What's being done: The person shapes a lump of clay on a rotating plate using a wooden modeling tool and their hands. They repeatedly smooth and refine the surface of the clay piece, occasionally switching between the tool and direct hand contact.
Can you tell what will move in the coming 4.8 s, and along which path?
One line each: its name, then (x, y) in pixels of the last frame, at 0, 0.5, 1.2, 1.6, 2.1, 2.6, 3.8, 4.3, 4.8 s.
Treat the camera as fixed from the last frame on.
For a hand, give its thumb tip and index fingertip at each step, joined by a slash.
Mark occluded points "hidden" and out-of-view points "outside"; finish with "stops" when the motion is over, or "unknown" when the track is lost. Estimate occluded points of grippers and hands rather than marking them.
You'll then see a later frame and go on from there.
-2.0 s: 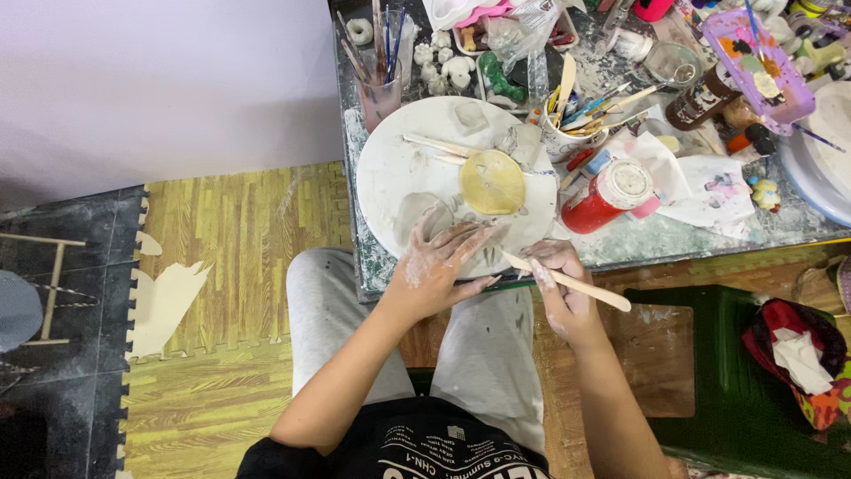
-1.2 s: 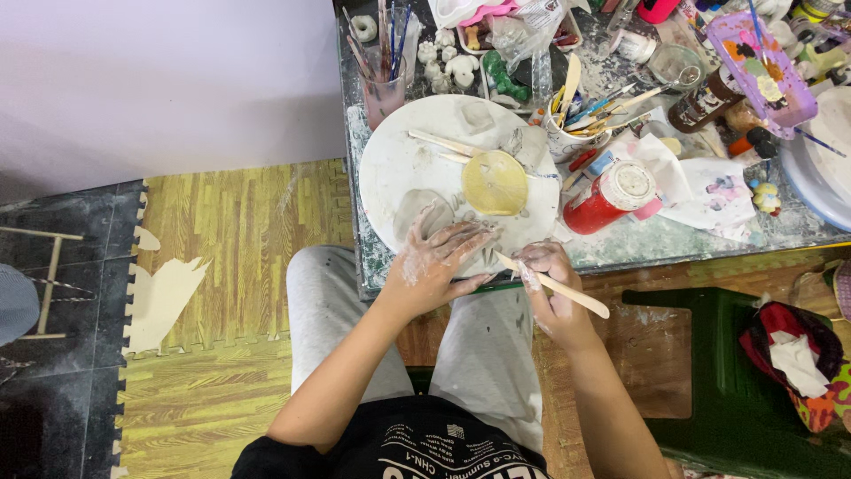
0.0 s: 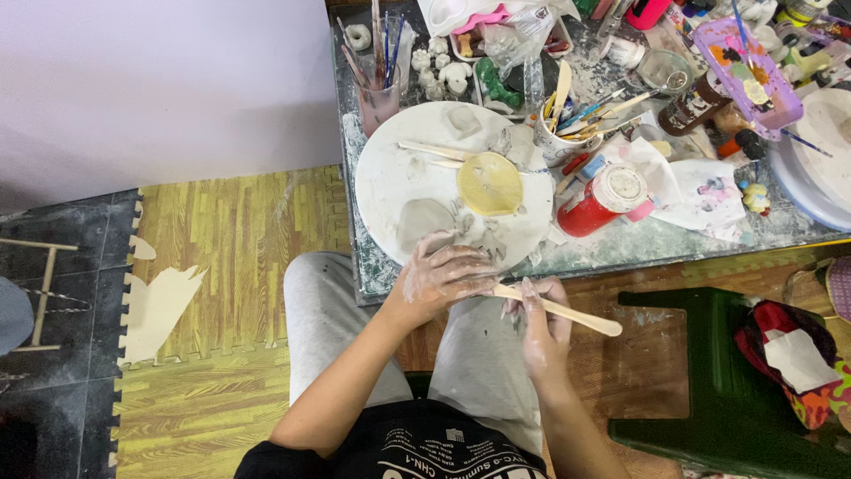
wooden modeling tool: (556, 309) (600, 273) (520, 300) (532, 290) (517, 307) (512, 316) (522, 302) (518, 302) (552, 294)
left hand: (478, 288)/(495, 282) (458, 193)/(466, 163) (468, 305)/(465, 263) (486, 315)/(463, 258) (475, 310)/(451, 256) (474, 303)/(445, 255) (484, 306)/(476, 253) (484, 303)/(479, 256) (488, 301)/(485, 254)
right hand: (526, 290)/(520, 297) (577, 254)/(570, 243) (491, 292)/(502, 281) (509, 275)/(518, 265) (489, 286)/(500, 285) (490, 293)/(497, 291) (506, 284)/(513, 276) (503, 281)/(512, 273) (533, 278)/(537, 261)

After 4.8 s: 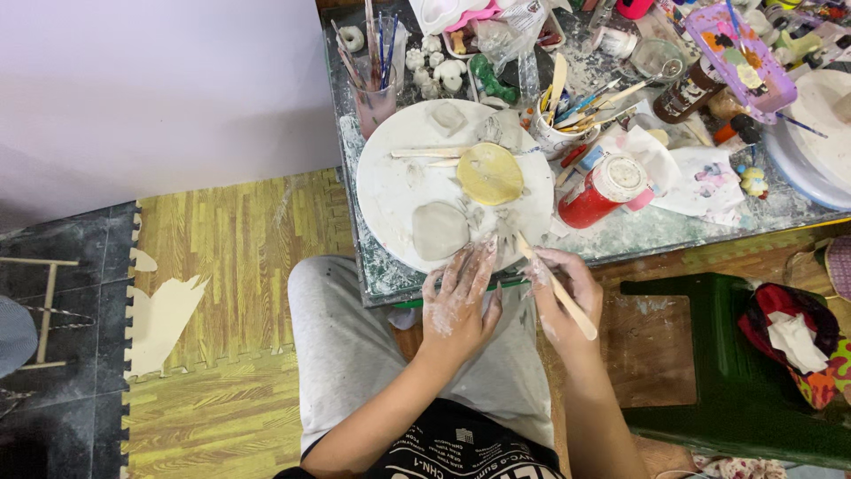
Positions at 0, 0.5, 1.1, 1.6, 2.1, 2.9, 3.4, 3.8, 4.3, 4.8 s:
wooden modeling tool: (556, 286) (560, 285) (515, 277) (561, 278) (521, 297) (590, 253) (576, 253) (545, 287) (555, 257) (534, 253)
left hand: (493, 296)/(488, 250) (478, 298)/(457, 252) (475, 295)/(434, 246) (473, 292)/(444, 244) (479, 299)/(457, 245) (464, 290)/(437, 243) (479, 290)/(458, 244) (484, 307)/(477, 264) (486, 304)/(473, 261) (474, 305)/(468, 256)
right hand: (536, 271)/(540, 254) (520, 246)/(517, 225) (494, 276)/(502, 267) (552, 269)/(553, 238) (504, 283)/(506, 279) (594, 234)/(588, 221) (571, 250)/(571, 250) (530, 282)/(537, 278) (542, 250)/(543, 256) (516, 248)/(522, 254)

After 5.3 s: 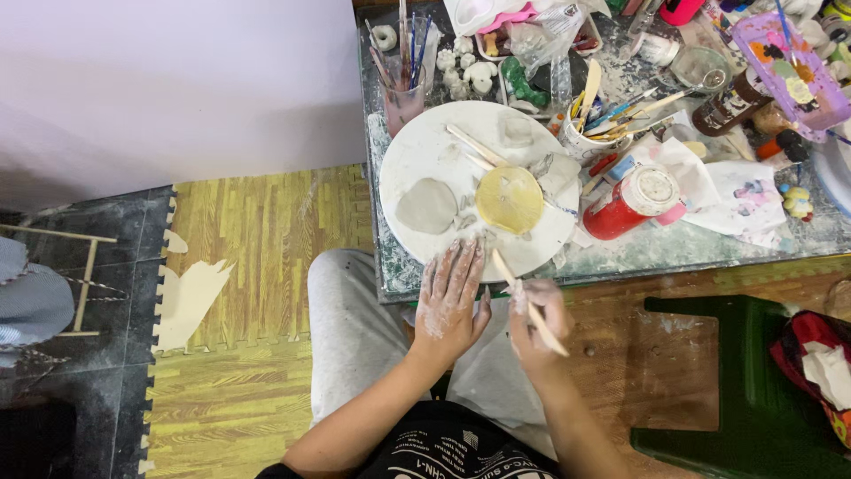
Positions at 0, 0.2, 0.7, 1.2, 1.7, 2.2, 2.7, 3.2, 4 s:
wooden modeling tool: (529, 306) (506, 310) (563, 271) (526, 222) (519, 227) (516, 241) (515, 247) (529, 249) (565, 246)
left hand: (482, 295)/(477, 252) (481, 295)/(476, 251) (463, 286)/(448, 234) (450, 285)/(425, 240) (458, 280)/(422, 230) (469, 285)/(427, 238) (474, 284)/(430, 239) (478, 288)/(437, 242) (473, 297)/(443, 253)
right hand: (516, 292)/(522, 295) (505, 307)/(514, 308) (544, 268)/(547, 259) (508, 228)/(507, 215) (496, 234)/(498, 234) (496, 242)/(503, 238) (491, 247)/(502, 241) (504, 248)/(511, 248) (545, 239)/(553, 236)

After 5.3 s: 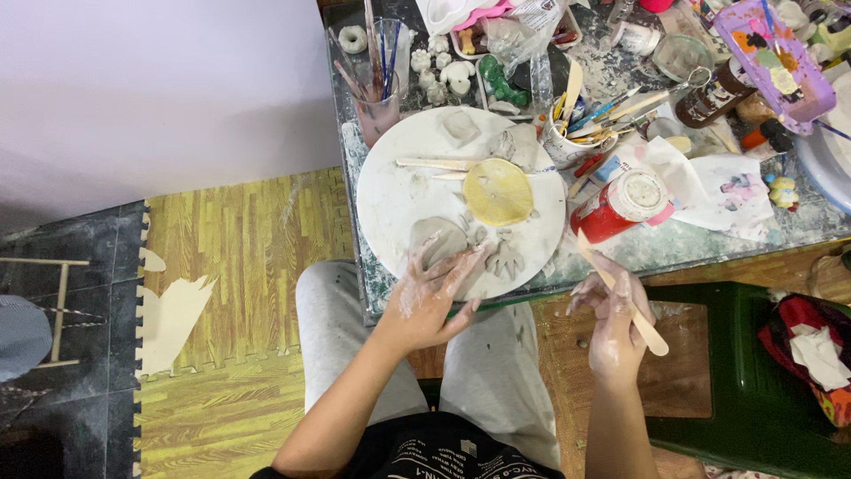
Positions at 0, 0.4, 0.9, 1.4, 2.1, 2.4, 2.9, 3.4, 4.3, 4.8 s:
wooden modeling tool: (622, 295) (603, 246) (457, 193) (413, 174) (394, 177) stops
round yellow sponge: (497, 192) (497, 192) (497, 192) (503, 197) (497, 201) (499, 204) (503, 202) (496, 202) (498, 196) (514, 186)
left hand: (476, 302)/(479, 248) (479, 316)/(479, 253) (438, 217)/(421, 174) (396, 200)/(387, 162) (464, 183)/(465, 155) (484, 184)/(484, 166) (497, 175)/(498, 146) (498, 160)/(502, 145) (482, 162)/(482, 140) (475, 171)/(481, 147)
right hand: (626, 283)/(598, 260) (607, 251)/(591, 232) (481, 205)/(469, 181) (522, 234)/(514, 216) (498, 207)/(504, 188) (497, 202)/(499, 182) (536, 202)/(535, 177) (514, 199)/(519, 178) (518, 203)/(536, 190) (542, 190)/(554, 171)

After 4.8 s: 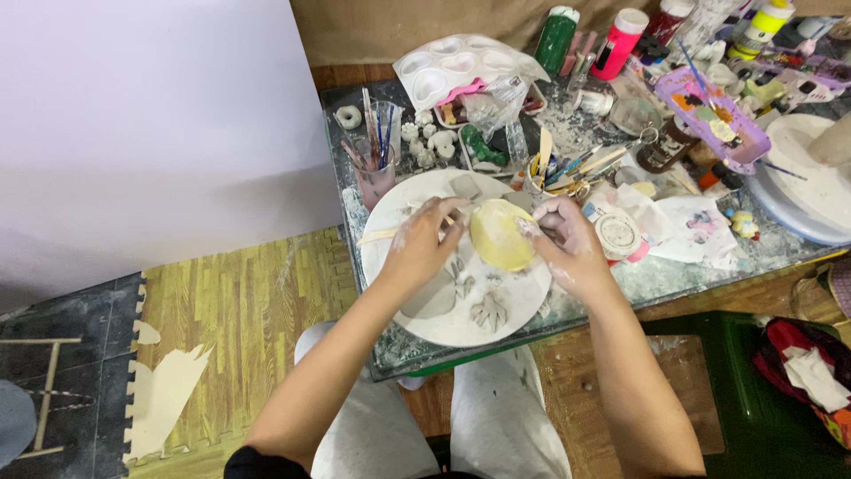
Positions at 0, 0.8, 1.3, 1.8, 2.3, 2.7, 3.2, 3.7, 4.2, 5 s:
round yellow sponge: (503, 234) (521, 233) (508, 272) (556, 294) (522, 304) (513, 308) (497, 311) (517, 300) (555, 300) (551, 304)
left hand: (466, 223)/(469, 201) (465, 239)/(466, 214) (503, 283)/(499, 240) (469, 314)/(463, 268) (486, 336)/(470, 298) (489, 334)/(450, 299) (488, 334)/(444, 299) (490, 334)/(446, 296) (489, 342)/(474, 306) (494, 321)/(488, 276)
right hand: (529, 236)/(537, 218) (546, 227)/(557, 214) (527, 273)/(530, 263) (573, 287)/(554, 277) (515, 313)/(511, 289) (510, 317)/(499, 288) (503, 330)/(485, 306) (530, 318)/(511, 292) (557, 307)/(548, 282) (549, 311)/(543, 287)

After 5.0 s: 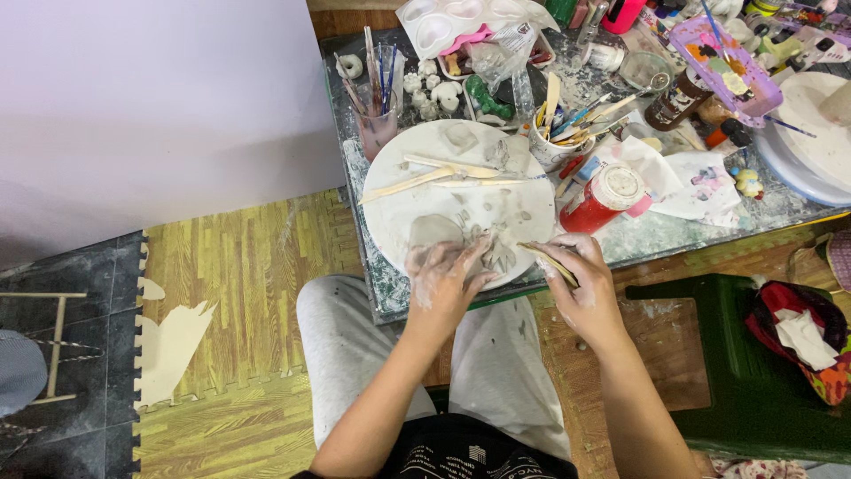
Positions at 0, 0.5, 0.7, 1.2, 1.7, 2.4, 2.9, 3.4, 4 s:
round yellow sponge: (551, 262) (551, 264) (534, 272) (495, 285) (489, 289) (514, 262) (564, 263) (515, 265) (513, 283)
left hand: (493, 279)/(488, 233) (482, 275)/(491, 236) (476, 277)/(485, 241) (463, 288)/(466, 248) (469, 295)/(440, 248) (476, 294)/(454, 248) (482, 297)/(460, 255) (481, 300)/(458, 259) (480, 299)/(453, 255)
right hand: (548, 269)/(542, 245) (550, 273)/(542, 248) (526, 280)/(519, 258) (502, 297)/(483, 275) (498, 299)/(480, 276) (522, 276)/(507, 248) (561, 271)/(552, 244) (517, 278)/(508, 255) (512, 291)/(494, 269)

